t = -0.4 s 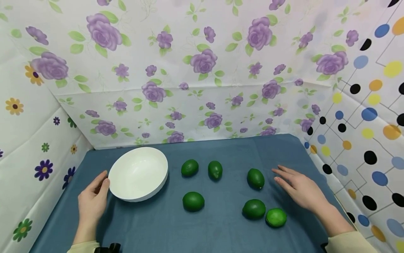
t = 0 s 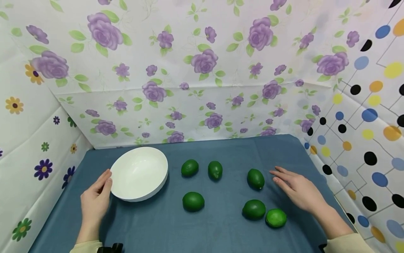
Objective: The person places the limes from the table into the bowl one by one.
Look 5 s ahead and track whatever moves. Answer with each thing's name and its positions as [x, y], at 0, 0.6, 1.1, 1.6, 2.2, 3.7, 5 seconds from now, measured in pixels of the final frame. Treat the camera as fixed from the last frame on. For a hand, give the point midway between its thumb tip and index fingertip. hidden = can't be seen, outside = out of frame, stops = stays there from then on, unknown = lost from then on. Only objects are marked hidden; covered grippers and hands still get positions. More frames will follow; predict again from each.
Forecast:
left hand: [111, 173] [127, 187] [125, 194] stops
right hand: [267, 174] [264, 178] [262, 179] [261, 179] [260, 178] [249, 174] [246, 174]

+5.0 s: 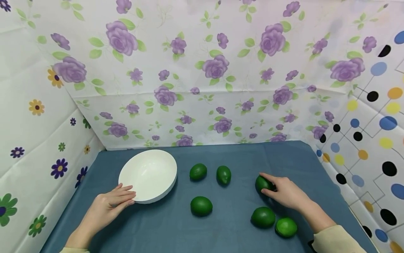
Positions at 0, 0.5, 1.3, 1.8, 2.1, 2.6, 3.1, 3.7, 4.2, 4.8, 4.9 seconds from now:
green lime: [264, 186] [265, 185] [262, 178] [248, 173] [238, 170] [220, 166] [207, 165] [182, 164] [167, 168] [160, 173] [157, 175]
right hand: [256, 180] [256, 181] [252, 174] [239, 169] [229, 166] [213, 163] [199, 162] [176, 162] [162, 165] [154, 172] [151, 174]

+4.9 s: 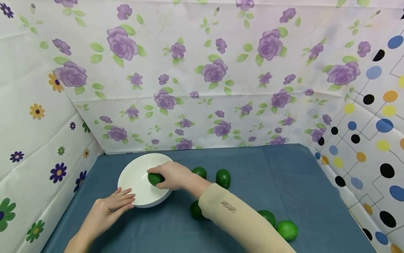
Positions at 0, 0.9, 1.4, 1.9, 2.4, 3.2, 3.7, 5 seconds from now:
green lime: [157, 179] [151, 183] [145, 186] [145, 188] stops
right hand: [151, 178] [145, 182] [140, 185] [140, 188] [137, 190] [138, 189] [138, 187] [183, 167]

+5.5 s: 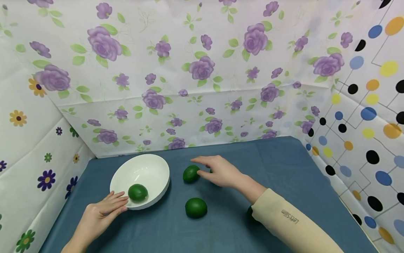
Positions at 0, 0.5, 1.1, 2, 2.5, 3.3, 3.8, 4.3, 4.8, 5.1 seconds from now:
right hand: [192, 166] [213, 169] [232, 176] [254, 194] [255, 202] [249, 210] stops

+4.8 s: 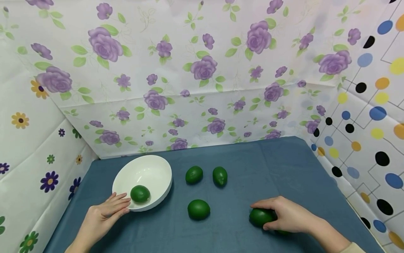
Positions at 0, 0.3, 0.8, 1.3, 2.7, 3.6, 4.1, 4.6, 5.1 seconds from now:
green lime: [261, 217] [262, 217] [261, 217] [261, 216] [260, 215] [258, 213] [256, 211] [251, 208] [247, 206]
right hand: [251, 214] [251, 214] [251, 213] [250, 213] [250, 211] [248, 209] [246, 208] [242, 205] [238, 204]

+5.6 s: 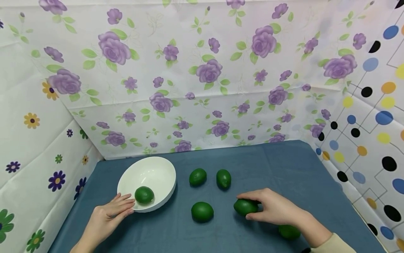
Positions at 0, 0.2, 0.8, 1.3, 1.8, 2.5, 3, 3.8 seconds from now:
green lime: [246, 207] [245, 207] [241, 205] [238, 204] [235, 203] [228, 202] [222, 201] [212, 201]
right hand: [237, 205] [236, 205] [232, 203] [229, 202] [227, 200] [220, 200] [214, 200] [205, 200]

